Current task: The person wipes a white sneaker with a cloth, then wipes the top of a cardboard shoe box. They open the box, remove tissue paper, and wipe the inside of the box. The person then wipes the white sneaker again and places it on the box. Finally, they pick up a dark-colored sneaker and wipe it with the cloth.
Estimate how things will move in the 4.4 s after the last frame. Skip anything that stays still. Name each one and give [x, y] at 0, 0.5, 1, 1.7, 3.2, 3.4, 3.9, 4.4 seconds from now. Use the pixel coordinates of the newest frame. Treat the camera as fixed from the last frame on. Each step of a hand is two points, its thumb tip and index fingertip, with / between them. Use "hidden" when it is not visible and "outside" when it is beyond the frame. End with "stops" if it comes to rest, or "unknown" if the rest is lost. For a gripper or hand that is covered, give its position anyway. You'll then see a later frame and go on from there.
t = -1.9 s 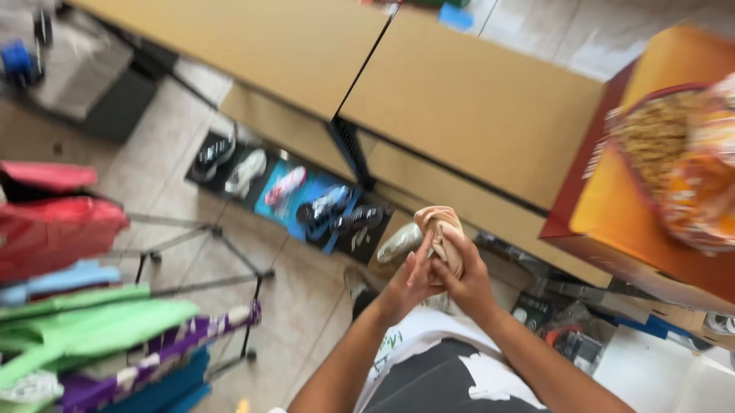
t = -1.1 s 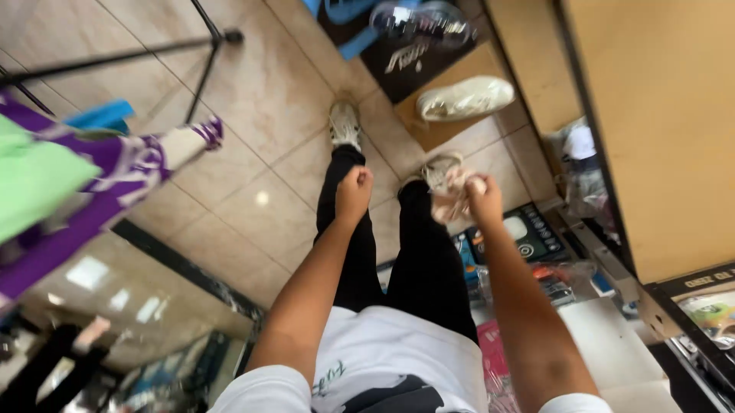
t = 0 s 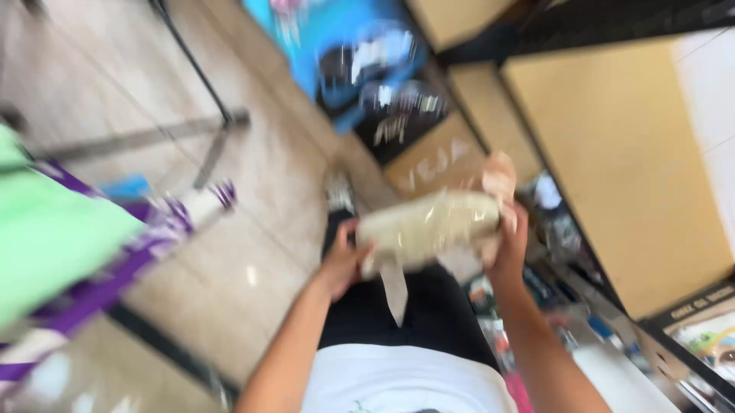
peach cleaning cloth: [496, 189] outside hidden hidden hidden hidden outside hidden
white plastic-wrapped sneaker: [427, 229] [595, 315] outside outside outside [731, 78] outside outside
left hand: [373, 246]/[362, 225] outside/[700, 373] outside unknown
right hand: [507, 223]/[503, 203] outside unknown

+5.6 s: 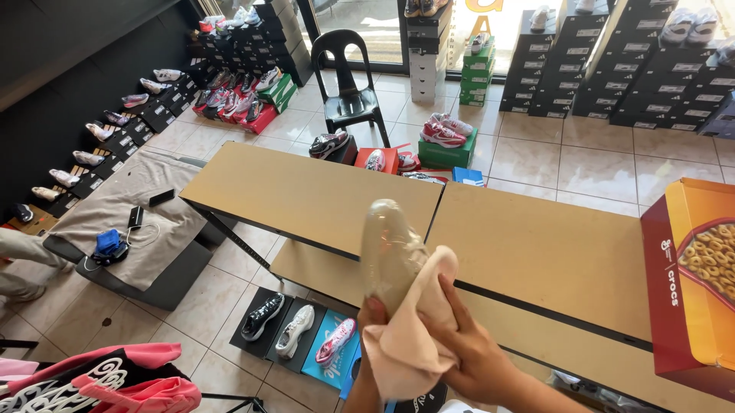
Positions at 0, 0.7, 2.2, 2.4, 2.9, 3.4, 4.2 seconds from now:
peach cleaning cloth: [411, 338] [443, 317] [430, 328] [450, 271] [424, 309] [425, 293] [507, 323]
white plastic-wrapped sneaker: [393, 262] [391, 277] [413, 263] [416, 289] [398, 238] [381, 239] [417, 273]
left hand: [380, 305]/[400, 298] [374, 314]/[393, 294] [402, 303]/[419, 297] [389, 290]/[415, 287] [385, 277]/[391, 247] [382, 287]/[382, 255] [374, 280]/[402, 257]
right hand: [434, 360]/[412, 319] [432, 329]/[431, 302] [428, 360]/[401, 320] [439, 310]/[435, 280] [424, 337]/[421, 279] [421, 352]/[404, 295] [479, 333]/[455, 363]

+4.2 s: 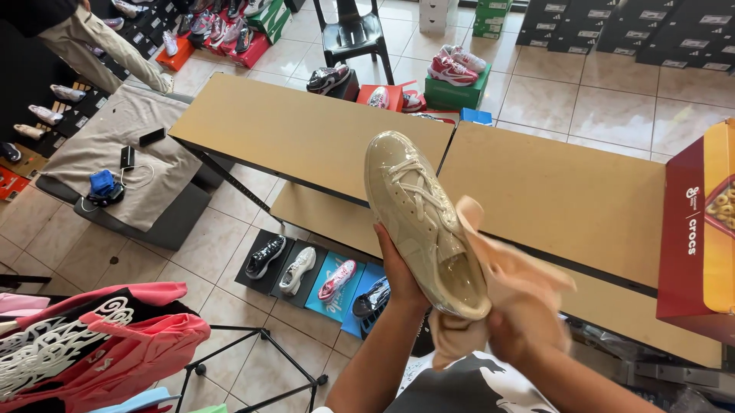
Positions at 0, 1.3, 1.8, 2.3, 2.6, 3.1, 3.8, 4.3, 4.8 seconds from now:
peach cleaning cloth: [511, 275] [507, 258] [517, 230] [570, 195] [536, 266] [505, 258] [449, 280] [481, 275] [476, 254]
white plastic-wrapped sneaker: [423, 224] [450, 243] [451, 274] [472, 291] [467, 269] [440, 244] [443, 234] [435, 247] [427, 213]
left hand: [377, 230]/[408, 207] [422, 223]/[440, 220] [428, 229]/[454, 238] [431, 227]/[455, 238] [430, 228]/[454, 238] [415, 225]/[425, 205] [413, 261]/[428, 245] [415, 260]/[427, 233] [413, 235]/[411, 201]
right hand: [481, 284]/[455, 311] [497, 319]/[465, 314] [481, 242]/[497, 265] [562, 255]/[556, 189] [511, 288]/[497, 266] [482, 282]/[477, 282] [439, 302]/[440, 257] [462, 286]/[463, 274] [454, 288]/[448, 286]

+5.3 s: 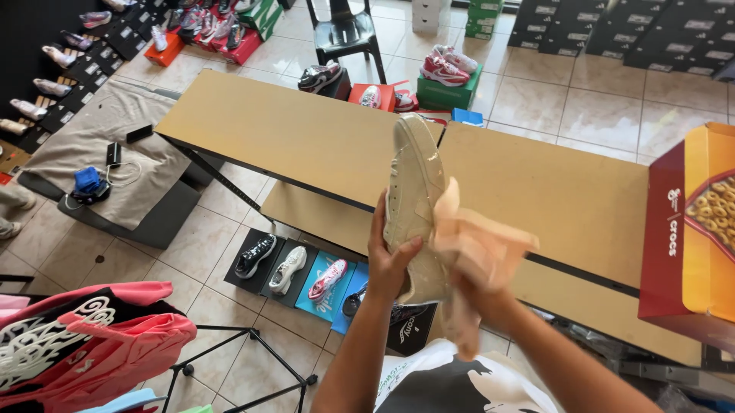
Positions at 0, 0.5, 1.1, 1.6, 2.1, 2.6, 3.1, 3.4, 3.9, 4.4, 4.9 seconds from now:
peach cleaning cloth: [477, 247] [493, 272] [489, 264] [524, 258] [558, 244] [529, 257] [474, 299] [470, 186] [488, 197] [507, 274] [531, 266]
white plastic-wrapped sneaker: [415, 209] [403, 213] [452, 231] [481, 234] [494, 240] [450, 239] [431, 244] [443, 273] [432, 263] [439, 233] [494, 231]
left hand: [416, 246]/[390, 192] [408, 253]/[365, 201] [455, 286]/[418, 218] [469, 292]/[441, 222] [426, 264]/[450, 251] [436, 287]/[415, 259] [429, 297]/[425, 261] [439, 309]/[431, 261] [419, 302]/[423, 266] [415, 257]/[418, 221] [464, 305]/[453, 246]
right hand: [456, 269]/[453, 250] [481, 291]/[468, 272] [504, 220]/[465, 216] [510, 256]/[482, 237] [547, 244]/[521, 219] [512, 269]/[506, 253] [451, 330]/[437, 276] [450, 216]/[441, 177] [458, 211]/[453, 210] [487, 294]/[468, 254] [532, 258]/[505, 240]

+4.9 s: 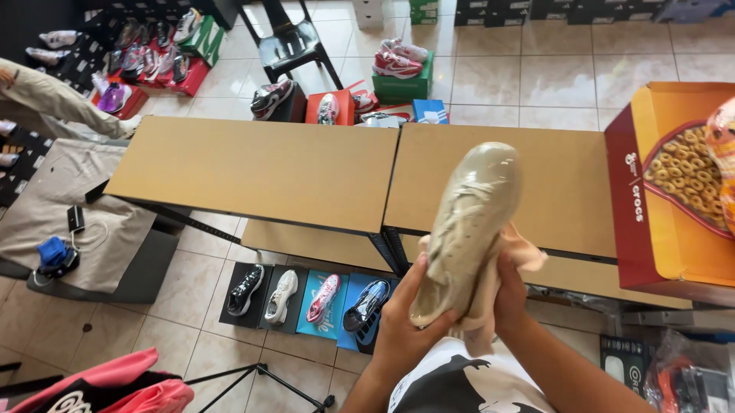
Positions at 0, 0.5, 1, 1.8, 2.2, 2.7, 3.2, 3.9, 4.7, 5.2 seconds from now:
peach cleaning cloth: [511, 258] [517, 223] [503, 249] [560, 360] [522, 407] [509, 412] [518, 359] [513, 359] outside [640, 230]
white plastic-wrapped sneaker: [466, 235] [469, 196] [456, 169] [464, 185] stops
brown cardboard VEJA shoe box: [459, 325] [459, 325] [459, 325] [459, 325] [459, 325] [459, 325] [459, 325] [459, 372] outside [571, 284]
left hand: [451, 320]/[428, 261] [484, 266]/[446, 226] [473, 210]/[446, 185] [508, 349]/[506, 325] outside/[521, 409] [456, 391]/[458, 387] [472, 373]/[464, 382] [452, 399]/[449, 398] outside [511, 344]/[508, 324]
right hand: [510, 251]/[481, 235] [497, 218]/[477, 219] [492, 234]/[489, 230] [571, 351]/[568, 344] [513, 411]/[516, 409] [511, 407]/[513, 397] [513, 355]/[518, 350] [510, 359]/[511, 351] outside/[579, 412] [652, 217]/[634, 226]

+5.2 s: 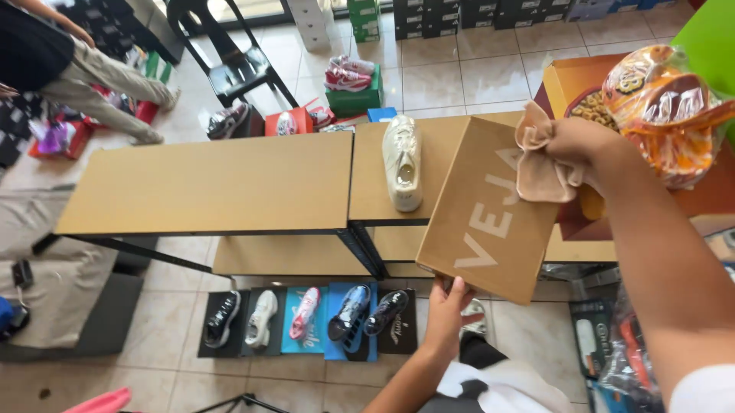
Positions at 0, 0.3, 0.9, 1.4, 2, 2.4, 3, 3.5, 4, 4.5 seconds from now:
peach cleaning cloth: [542, 158] [513, 121] [469, 145] [498, 142] [461, 135] [472, 120] [455, 110] [465, 122] [466, 136] [472, 132]
brown cardboard VEJA shoe box: [491, 209] [494, 169] [490, 139] stops
left hand: [459, 281]/[457, 269] [490, 253]/[473, 237] [465, 198]/[461, 176] [456, 195]/[455, 174] [445, 184]/[442, 169] [449, 178]/[443, 157] [447, 174]/[442, 152] [443, 178]/[443, 162] stops
right hand: [548, 145]/[538, 157] [512, 109]/[513, 118] [474, 164]/[504, 113] [483, 160]/[492, 148] [439, 154]/[452, 138] [451, 103]/[466, 115] [450, 99]/[460, 113] [444, 139]/[445, 123] [443, 152]/[446, 129] [449, 144]/[456, 122]

